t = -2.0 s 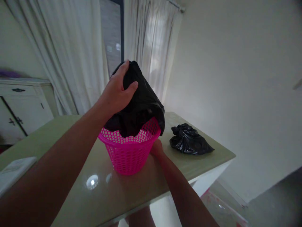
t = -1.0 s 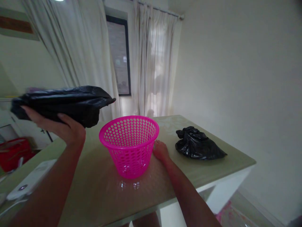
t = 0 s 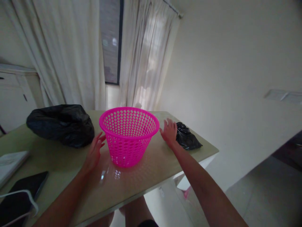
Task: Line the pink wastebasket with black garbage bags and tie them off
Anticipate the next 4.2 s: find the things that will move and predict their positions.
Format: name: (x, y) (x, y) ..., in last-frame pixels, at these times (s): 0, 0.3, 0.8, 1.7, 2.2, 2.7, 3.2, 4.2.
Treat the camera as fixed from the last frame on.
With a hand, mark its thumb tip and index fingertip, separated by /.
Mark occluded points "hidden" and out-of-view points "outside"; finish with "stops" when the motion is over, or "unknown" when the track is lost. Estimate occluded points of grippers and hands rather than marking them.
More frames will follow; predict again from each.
black garbage bag: (187, 138) (183, 133) (168, 82) (149, 129) (148, 134) (145, 130) (136, 134) (143, 150)
left hand: (101, 138)/(103, 133) (101, 138)/(111, 140) (100, 140)/(108, 143) (132, 115)/(130, 118) (136, 117)/(132, 117) (135, 112)/(128, 110) (97, 116)/(83, 118) (94, 156)/(87, 150)
right hand: (161, 129)/(164, 122) (187, 120)/(185, 119) (187, 53)/(180, 62) (156, 114)/(149, 112) (150, 118)/(148, 114) (152, 113)/(152, 115) (151, 134)/(150, 131) (182, 139)/(187, 149)

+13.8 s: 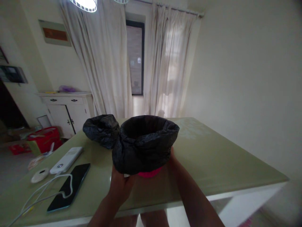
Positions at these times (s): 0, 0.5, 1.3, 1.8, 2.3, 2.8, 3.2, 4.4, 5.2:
black garbage bag: (145, 144) (150, 136) (154, 137) (150, 126) (149, 121) (151, 137) (145, 135) (145, 129) (147, 134)
pink plastic wastebasket: (149, 170) (149, 168) (143, 183) stops
left hand: (135, 170)/(130, 161) (150, 145)/(146, 150) (145, 147)/(144, 156) (140, 145)/(140, 142) (118, 122)/(114, 105) (111, 143)/(121, 144) (111, 113)/(120, 113) (122, 115)/(122, 115) (139, 108)/(137, 108)

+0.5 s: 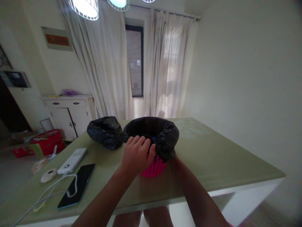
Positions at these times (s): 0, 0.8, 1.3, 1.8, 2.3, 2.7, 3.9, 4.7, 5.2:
black garbage bag: (152, 136) (156, 137) (153, 126) (151, 122) (154, 136) (148, 134) (148, 129) (149, 134) (150, 135)
pink plastic wastebasket: (153, 163) (148, 175) stops
left hand: (152, 144)/(148, 149) (148, 146)/(147, 154) (143, 144)/(143, 142) (124, 123)/(121, 109) (122, 141)/(131, 141) (119, 116)/(125, 115) (126, 117)/(126, 116) (142, 110)/(140, 110) (139, 116)/(143, 112)

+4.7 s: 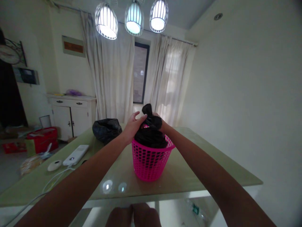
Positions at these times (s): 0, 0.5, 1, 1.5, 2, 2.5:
black garbage bag: (151, 132) (150, 135) (149, 136) (148, 135) (152, 138) (149, 139)
left hand: (148, 113)/(144, 114) (144, 119)/(146, 116) (145, 117)/(144, 124) (146, 115)/(145, 124) (130, 120)/(128, 129) (154, 149)/(150, 152)

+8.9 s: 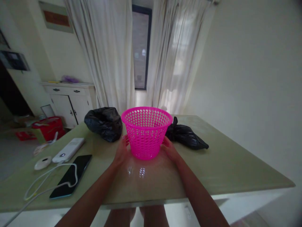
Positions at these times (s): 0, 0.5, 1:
black garbage bag: (104, 123) (104, 120) (92, 48)
left hand: (126, 134)/(130, 135) (95, 104)/(94, 110) unknown
right hand: (159, 144)/(158, 135) (167, 137)/(161, 137) (178, 136)/(177, 133)

